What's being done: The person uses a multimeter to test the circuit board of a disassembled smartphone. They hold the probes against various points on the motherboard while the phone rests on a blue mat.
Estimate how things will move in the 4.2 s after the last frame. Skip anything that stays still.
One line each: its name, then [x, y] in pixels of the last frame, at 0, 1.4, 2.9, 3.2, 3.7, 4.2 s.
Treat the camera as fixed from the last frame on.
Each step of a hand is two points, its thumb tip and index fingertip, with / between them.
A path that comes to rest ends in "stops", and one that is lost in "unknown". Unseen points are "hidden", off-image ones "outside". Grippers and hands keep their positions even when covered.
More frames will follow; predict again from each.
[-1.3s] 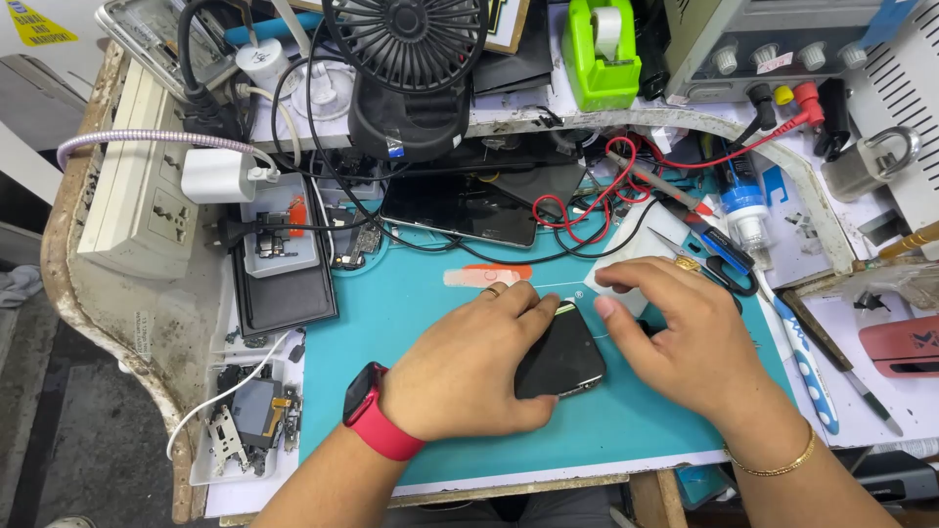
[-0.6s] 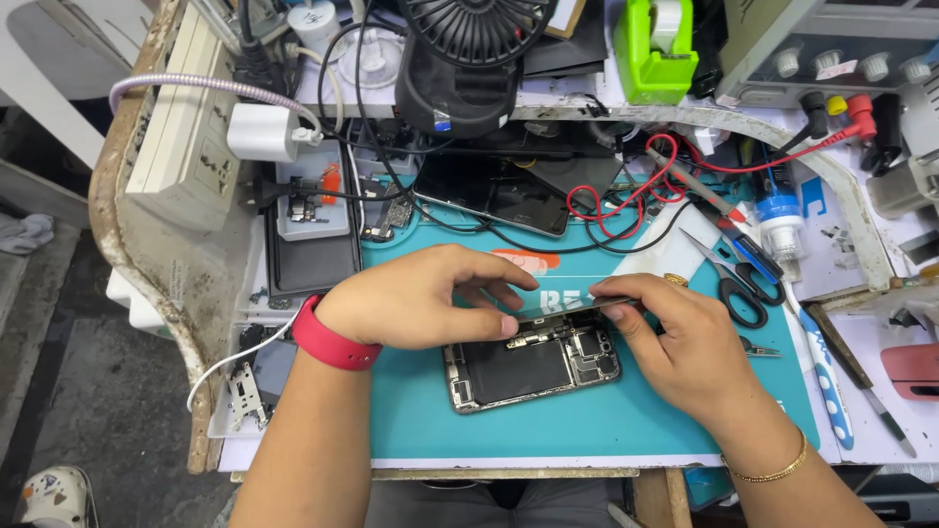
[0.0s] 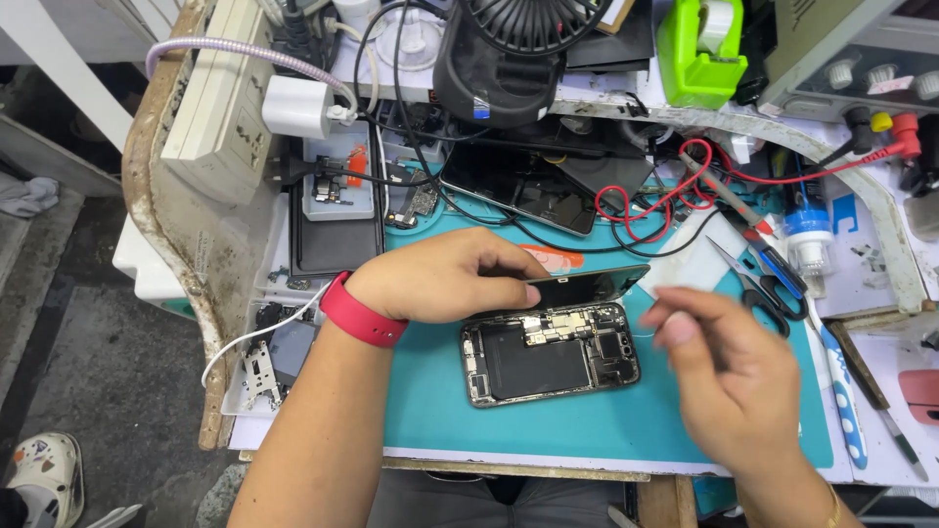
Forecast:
phone display panel: [575, 289] [567, 288] [571, 289] [574, 289] [558, 278] [505, 268]
left hand: [536, 295]/[551, 304] [543, 289]/[541, 310] [532, 294]/[550, 303] [531, 295]/[552, 300] [514, 278]/[552, 271] [480, 240]/[467, 226]
right hand: [675, 321]/[658, 296] [586, 386]/[540, 335] [559, 422]/[554, 325] [594, 383]/[556, 326] [655, 342]/[622, 307] [670, 306]/[677, 272]

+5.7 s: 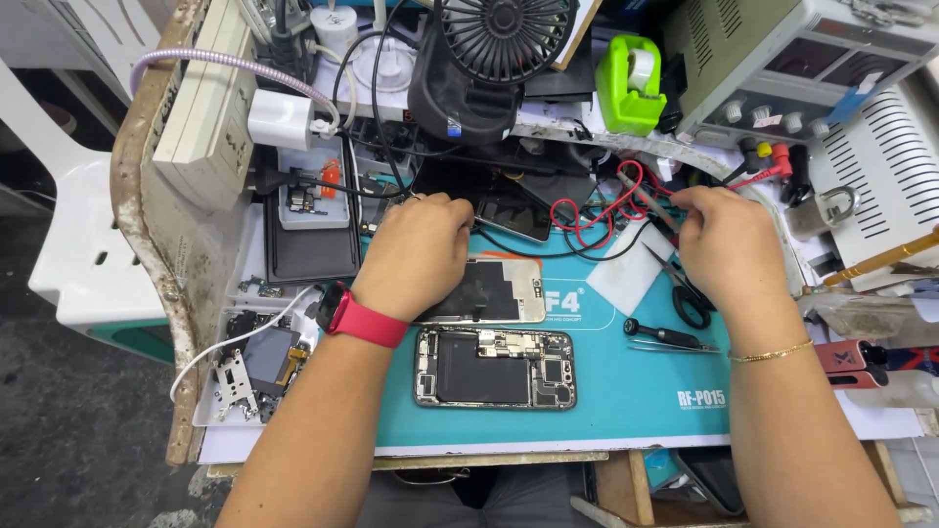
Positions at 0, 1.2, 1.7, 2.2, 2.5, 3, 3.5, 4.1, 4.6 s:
phone display panel: [484, 290] [484, 290] [484, 290] [484, 290] [484, 290] [492, 281] [514, 260] stops
opened phone body with circuit board: [494, 368] [494, 368] [494, 368] [525, 359] [505, 357] [505, 357] [505, 357] [511, 346] [509, 349]
gray test probe with red tip and lead: [656, 207] [675, 219] [671, 223] [712, 240] [659, 258] [680, 263] [684, 259] [682, 264] [607, 228]
black test lead with alligator clip: hidden hidden hidden [632, 296] [590, 331] [599, 328] [599, 320] [590, 313] [556, 275]
left hand: [454, 229]/[454, 239] [467, 225]/[449, 232] [547, 379]/[549, 300] [557, 398]/[562, 330] [487, 227]/[489, 225] [470, 251]/[454, 255] [531, 353]/[513, 274] [499, 390]/[517, 335] [537, 285]/[537, 287]
right hand: [701, 219]/[674, 202] [657, 251]/[665, 238] [679, 242]/[675, 235] [670, 255]/[669, 273] [626, 270]/[629, 293] [648, 274]/[648, 287] [649, 270]/[648, 282] [644, 269]/[643, 277] [587, 241]/[566, 251]

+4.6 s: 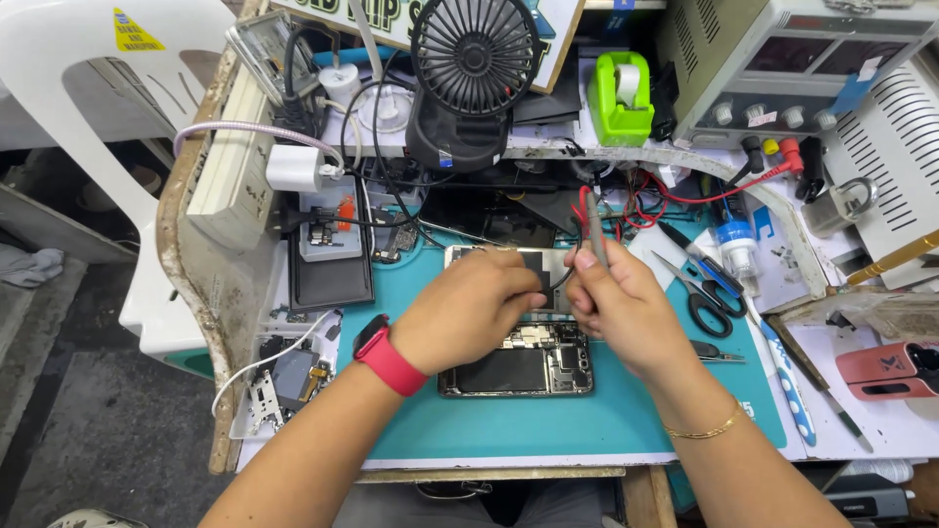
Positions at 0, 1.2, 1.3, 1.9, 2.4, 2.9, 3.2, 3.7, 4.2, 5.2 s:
gray test probe with red tip and lead: [596, 239] [601, 333] [597, 332] [594, 336] [593, 339] [594, 338] [593, 341] [677, 278] [643, 254] [673, 250]
black test lead with alligator clip: [555, 287] [506, 303] stops
black precision screwdriver: [710, 352] [710, 352] [710, 352] [710, 352] [710, 352] [710, 352] [710, 352] [710, 352] [666, 354] hidden
metal tweezers: [719, 362] [719, 362] [719, 362] [719, 362] [719, 362] [719, 362] [719, 362] [719, 362] [673, 367] hidden
left hand: [534, 299]/[537, 300] [501, 322]/[510, 312] [499, 322]/[514, 306] [496, 325]/[516, 302] [498, 324]/[517, 302] [496, 325]/[517, 305] [498, 326]/[517, 305] [498, 324]/[492, 323] [497, 323]/[495, 322] [495, 325]/[520, 290]
right hand: [584, 253]/[565, 264] [557, 334]/[558, 332] [554, 336]/[552, 331] [549, 343]/[545, 336] [548, 344]/[544, 337] [550, 342]/[547, 335] [548, 344]/[543, 336] [651, 281]/[648, 293] [675, 376]/[667, 340] [664, 257]/[655, 258]

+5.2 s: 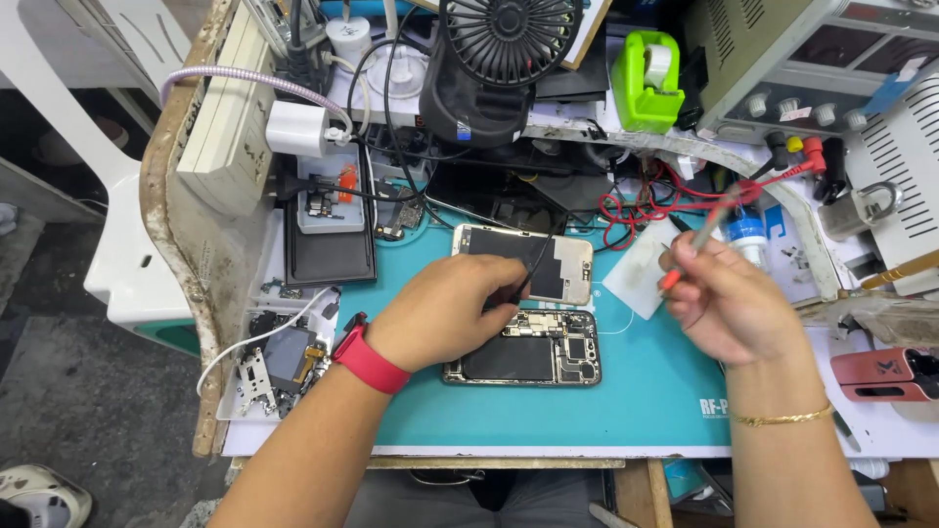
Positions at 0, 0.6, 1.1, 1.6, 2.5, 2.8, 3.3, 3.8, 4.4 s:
gray test probe with red tip and lead: [697, 243] [631, 307] [659, 326] [651, 316] stops
white rectangular sheet: [641, 270] [641, 270] [641, 270] [641, 270] [641, 270] [641, 270] [641, 270] [644, 268] [697, 235]
small clear plastic bag: [635, 271] [635, 271] [635, 271] [644, 260] [404, 223] [323, 204] [327, 212] stops
left hand: [504, 311]/[532, 276] [504, 309]/[531, 279] [506, 306]/[503, 306] [506, 309]/[500, 305] [515, 303]/[522, 282] [511, 294]/[516, 280] [507, 307]/[507, 300] stops
right hand: [677, 251]/[668, 251] [583, 319]/[594, 308] [653, 344]/[672, 353] [641, 261]/[655, 238] [410, 221]/[410, 228] [347, 198]/[341, 208] [509, 145]/[495, 129] [631, 311]/[649, 278] [748, 241]/[755, 251]

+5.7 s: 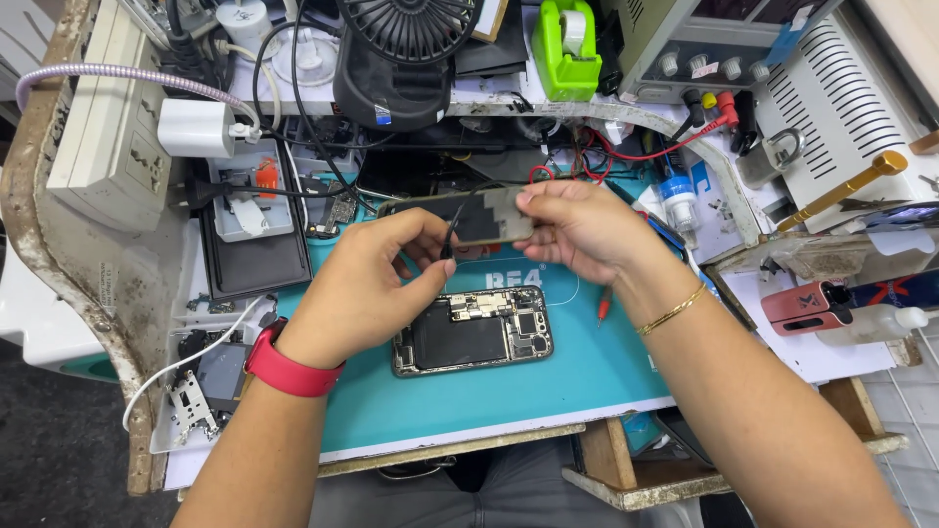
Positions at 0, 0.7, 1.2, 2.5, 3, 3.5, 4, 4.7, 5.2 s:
phone display panel: [469, 219] [459, 212] [455, 206] hidden hidden [450, 236] [457, 249] [464, 239] [464, 239]
black test lead with alligator clip: [446, 249] [436, 223] [426, 229] hidden hidden [477, 249] [413, 228] [424, 254] [451, 266]
orange and clear plastic packet: [475, 251] [475, 251] hidden [267, 206] [251, 205] [262, 200] stops
left hand: [444, 270]/[459, 248] [431, 232]/[433, 222] [430, 230]/[430, 218] [448, 250]/[450, 267] [470, 250]/[453, 275] [467, 282]/[448, 272] [413, 204]/[428, 224] [433, 222]/[435, 241] [452, 279]/[451, 275]
right hand: [519, 201]/[505, 202] [524, 203]/[483, 216] [461, 255]/[458, 248] [252, 212]/[253, 196] [297, 227]/[263, 218] [451, 155]/[429, 145] [506, 251]/[523, 193] [521, 367]/[495, 291] [628, 277]/[635, 258]

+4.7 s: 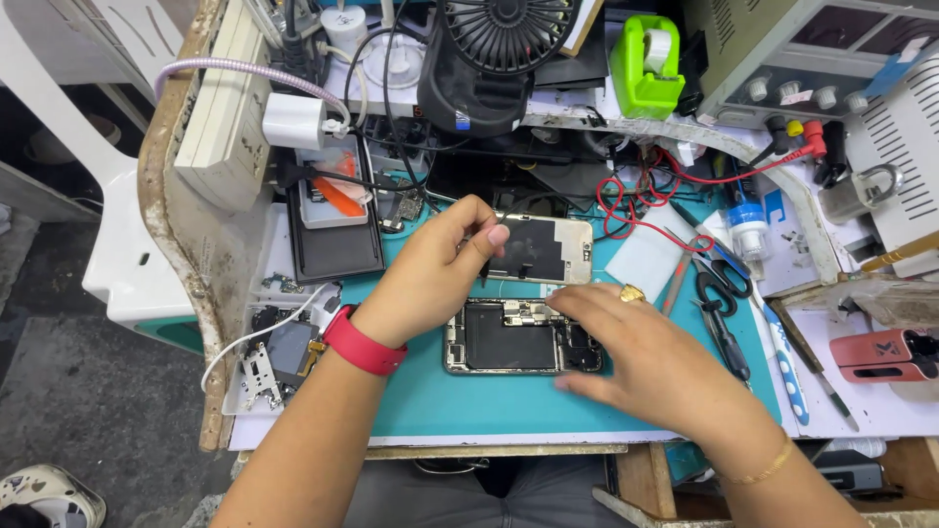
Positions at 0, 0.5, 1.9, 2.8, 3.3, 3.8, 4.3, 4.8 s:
gray test probe with red tip and lead: [676, 283] [676, 283] [620, 302] [607, 311] [606, 310] [609, 309] [613, 306] [605, 306]
black test lead with alligator clip: [486, 257] [510, 271] [515, 266] [518, 272] [516, 273] [517, 271] [515, 272] [517, 264]
left hand: [498, 226]/[497, 246] [509, 284]/[509, 280] [512, 282]/[520, 275] [505, 285]/[506, 286] [506, 289]/[500, 286] [501, 289]/[505, 287] [505, 288]/[501, 286] [510, 289]/[507, 282]
right hand: [569, 379]/[550, 300] [686, 300]/[695, 282] [570, 310]/[560, 300] [563, 318]/[554, 309] stops

